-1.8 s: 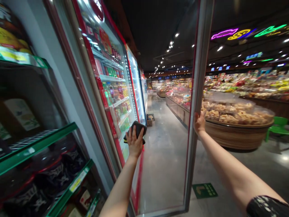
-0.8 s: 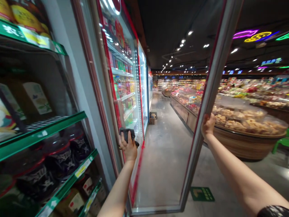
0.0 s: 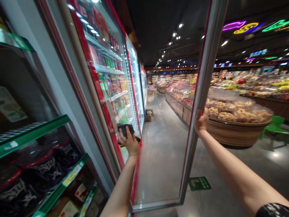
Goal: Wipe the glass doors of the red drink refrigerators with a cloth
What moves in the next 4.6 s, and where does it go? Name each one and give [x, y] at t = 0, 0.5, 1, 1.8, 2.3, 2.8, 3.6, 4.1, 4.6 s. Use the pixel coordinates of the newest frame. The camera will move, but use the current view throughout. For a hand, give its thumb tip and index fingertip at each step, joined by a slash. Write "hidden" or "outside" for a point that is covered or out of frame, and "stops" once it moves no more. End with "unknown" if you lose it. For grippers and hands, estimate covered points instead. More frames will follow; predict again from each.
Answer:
dark gray cloth with yellow edge: [127, 131] [137, 134] [149, 129] [163, 125] [175, 127] [180, 129] [160, 139] [140, 139] [123, 145]
glass refrigerator door with gray frame: [148, 96] [149, 97] [149, 97] [147, 94] [150, 93] [152, 97] [151, 99] [151, 102] [154, 105]
left hand: [133, 136]/[127, 129] [141, 140]/[140, 132] [152, 136]/[156, 128] [165, 132]/[173, 127] [178, 135]/[186, 131] [183, 137]/[191, 132] [160, 146]/[168, 141] [143, 147]/[146, 137] [129, 150]/[125, 141]

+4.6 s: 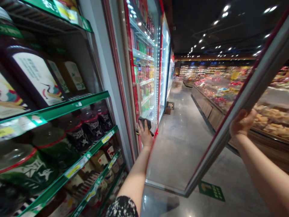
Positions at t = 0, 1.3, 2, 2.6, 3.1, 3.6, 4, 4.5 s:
dark gray cloth with yellow edge: [144, 125] [139, 135] [146, 128] [158, 134] [163, 141] [173, 140] [175, 139] [190, 144]
glass refrigerator door with gray frame: [181, 93] [184, 97] [176, 90] [177, 90] [176, 106] [173, 122] [173, 129] [174, 129]
left hand: [148, 131]/[146, 121] [141, 141]/[142, 129] [150, 133]/[147, 124] [158, 139]/[166, 133] [164, 144]/[171, 141] [173, 143]/[179, 140] [178, 142]/[185, 139] [190, 148]/[199, 147]
right hand: [244, 110]/[245, 112] [243, 112]/[243, 112] [240, 107]/[239, 108] [234, 109]/[234, 104] [224, 145]/[217, 141] [222, 142]/[215, 139] [213, 153]/[209, 143] [214, 153]/[208, 143]

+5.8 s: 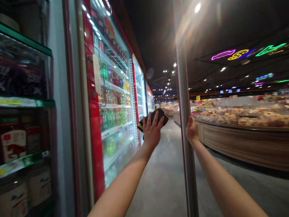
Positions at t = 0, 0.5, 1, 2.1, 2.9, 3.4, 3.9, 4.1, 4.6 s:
dark gray cloth with yellow edge: [153, 120] [140, 120] [121, 129] [98, 138] [112, 136] [132, 138] [146, 137] [146, 150] [158, 142]
glass refrigerator door with gray frame: [138, 105] [142, 108] [145, 109] [149, 115] [146, 112] [142, 110] [140, 108] stops
left hand: [159, 128]/[165, 118] [147, 126]/[151, 116] [129, 134]/[131, 123] [106, 135]/[96, 127] [118, 139]/[114, 128] [138, 142]/[139, 131] [152, 143]/[156, 133] [152, 153]/[159, 147] [164, 147]/[172, 142]
right hand: [191, 117]/[185, 118] [192, 119]/[187, 120] [190, 120]/[187, 122] [193, 120]/[189, 121] [192, 118]/[189, 124] [191, 119]/[189, 123] stops

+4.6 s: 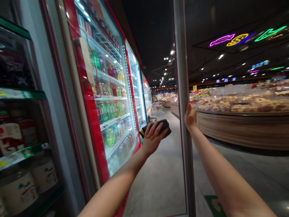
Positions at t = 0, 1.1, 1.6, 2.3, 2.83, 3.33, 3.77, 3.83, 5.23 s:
dark gray cloth with yellow edge: [156, 130] [154, 134] [145, 145] [128, 138] [106, 147] [100, 150] [115, 159] [121, 161] [157, 144]
glass refrigerator door with gray frame: [135, 96] [137, 98] [138, 100] [140, 103] [144, 108] [146, 109] hidden hidden [139, 102]
left hand: [162, 133]/[169, 128] [160, 140]/[165, 132] [150, 146]/[156, 139] [133, 144]/[137, 135] [114, 151]/[112, 142] [105, 153]/[100, 144] [119, 166]/[119, 154] [122, 167]/[125, 155] [162, 150]/[167, 141]
right hand: [191, 104]/[184, 108] [191, 105]/[185, 108] [191, 105]/[185, 109] [191, 106]/[187, 111] [191, 109]/[190, 112] [192, 110]/[190, 113] unknown

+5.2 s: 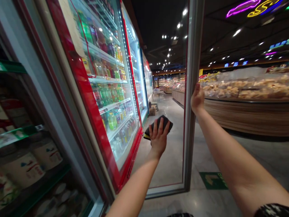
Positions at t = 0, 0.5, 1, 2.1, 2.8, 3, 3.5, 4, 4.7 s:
dark gray cloth with yellow edge: [158, 128] [174, 126] [174, 132] [163, 146] [139, 146] [141, 146] [126, 147] [113, 146] [114, 172]
glass refrigerator door with gray frame: [138, 81] [138, 77] hidden [137, 77] [138, 84] [140, 85] [141, 91] [144, 96] [145, 99]
left hand: [163, 134]/[169, 125] [178, 133]/[186, 124] [179, 139]/[188, 132] [167, 152]/[177, 148] [146, 150]/[150, 140] [143, 151]/[151, 144] [129, 153]/[133, 142] [119, 152]/[116, 141] [116, 169]/[107, 162]

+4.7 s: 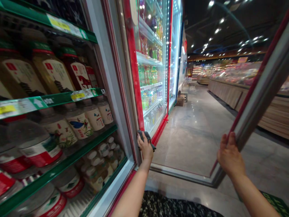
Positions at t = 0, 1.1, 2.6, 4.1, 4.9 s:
dark gray cloth with yellow edge: [146, 139] [172, 121] [205, 138] [172, 143] [152, 144]
glass refrigerator door with gray frame: [187, 75] [180, 67] [182, 71] [178, 80] [178, 84]
left hand: [148, 138]/[142, 130] [174, 127]/[181, 123] [205, 145]/[217, 144] [171, 146]/[181, 147] [154, 148]/[152, 139]
right hand: [219, 148]/[225, 135] [214, 138]/[217, 125] [221, 155]/[220, 141] [205, 152]/[205, 141] [199, 151]/[203, 140]

